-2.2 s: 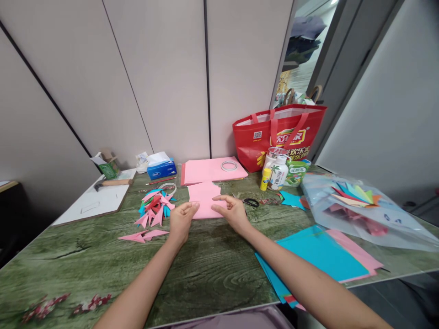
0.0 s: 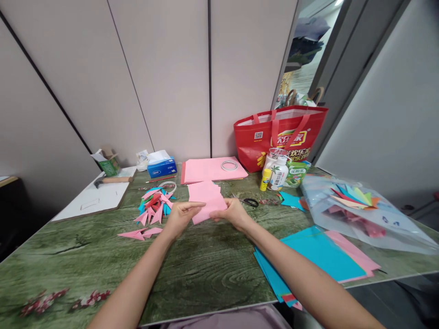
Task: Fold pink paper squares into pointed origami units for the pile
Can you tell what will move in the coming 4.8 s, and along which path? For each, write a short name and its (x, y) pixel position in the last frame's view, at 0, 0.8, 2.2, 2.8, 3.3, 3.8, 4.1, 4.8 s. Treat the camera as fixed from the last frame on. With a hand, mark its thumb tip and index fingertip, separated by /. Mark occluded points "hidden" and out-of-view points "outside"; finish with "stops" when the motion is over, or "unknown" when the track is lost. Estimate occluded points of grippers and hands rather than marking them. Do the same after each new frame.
right hand: (211, 218)/(212, 210) (216, 209)/(219, 207) (209, 208)/(211, 216) (208, 211)/(207, 220) (205, 215)/(205, 223) (202, 214)/(204, 225) (200, 221)/(201, 228) (207, 211)/(210, 215)

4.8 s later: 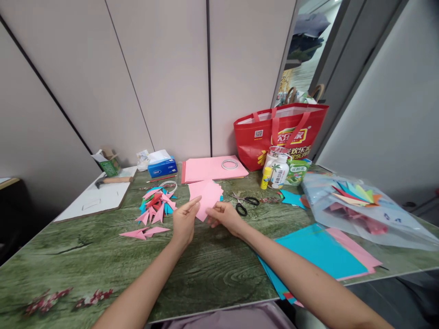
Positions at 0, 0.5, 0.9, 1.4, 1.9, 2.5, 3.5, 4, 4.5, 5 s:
pink paper square: (207, 204) (208, 204) (207, 201) (216, 206) (208, 209) (206, 206) (207, 200) (208, 208) stops
left hand: (201, 205)/(200, 197) (202, 205)/(202, 198) (201, 204)/(200, 195) (215, 217)/(210, 198) (207, 214)/(205, 194) (202, 208)/(202, 201) (205, 207)/(204, 199) (206, 208)/(205, 204) stops
right hand: (207, 210)/(211, 214) (218, 197)/(221, 203) (214, 200)/(214, 204) (213, 202)/(208, 202) (209, 208)/(204, 202) (216, 204)/(216, 196) (214, 207)/(217, 190) (212, 208)/(213, 199) stops

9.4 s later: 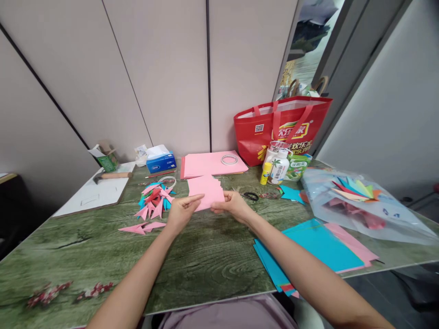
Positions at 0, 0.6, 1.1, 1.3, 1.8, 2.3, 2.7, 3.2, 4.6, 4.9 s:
left hand: (201, 202)/(204, 196) (200, 201)/(202, 194) (201, 201)/(202, 194) (203, 203)/(204, 196) (204, 203)/(202, 195) (207, 206)/(203, 193) (205, 207)/(202, 192) (203, 207)/(205, 188) (201, 198)/(192, 181) (202, 196)/(188, 179)
right hand: (213, 208)/(212, 200) (216, 200)/(220, 201) (214, 201)/(217, 196) (213, 205)/(210, 198) (211, 205)/(209, 196) (209, 205)/(209, 196) (209, 205)/(209, 195) (216, 200)/(214, 190) (222, 187)/(212, 190) (212, 205)/(209, 194)

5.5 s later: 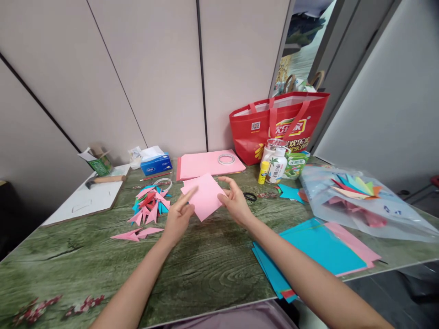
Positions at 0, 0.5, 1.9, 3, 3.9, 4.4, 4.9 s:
right hand: (218, 197)/(217, 182) (216, 200)/(210, 197) (206, 210)/(214, 184) (204, 212)/(209, 193) (206, 214)/(207, 191) (206, 211)/(209, 196) (207, 213)/(207, 196)

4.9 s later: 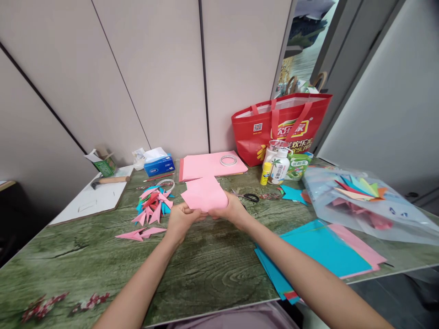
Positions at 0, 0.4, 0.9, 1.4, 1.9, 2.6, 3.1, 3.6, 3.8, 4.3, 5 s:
left hand: (206, 210)/(205, 206) (200, 206)/(203, 200) (204, 207)/(204, 204) (197, 203)/(196, 198) (204, 210)/(204, 198) (210, 212)/(207, 199) (210, 213)/(208, 202) (211, 213)/(209, 201) (211, 213)/(209, 202) (208, 211)/(206, 200) (205, 209)/(203, 198)
right hand: (210, 213)/(210, 196) (213, 209)/(213, 195) (209, 209)/(210, 196) (213, 212)/(203, 207) (211, 204)/(214, 202) (211, 203)/(218, 199) (210, 204)/(212, 203) (211, 204)/(212, 203) (210, 204)/(212, 203) (210, 209)/(209, 199) (218, 199)/(223, 175)

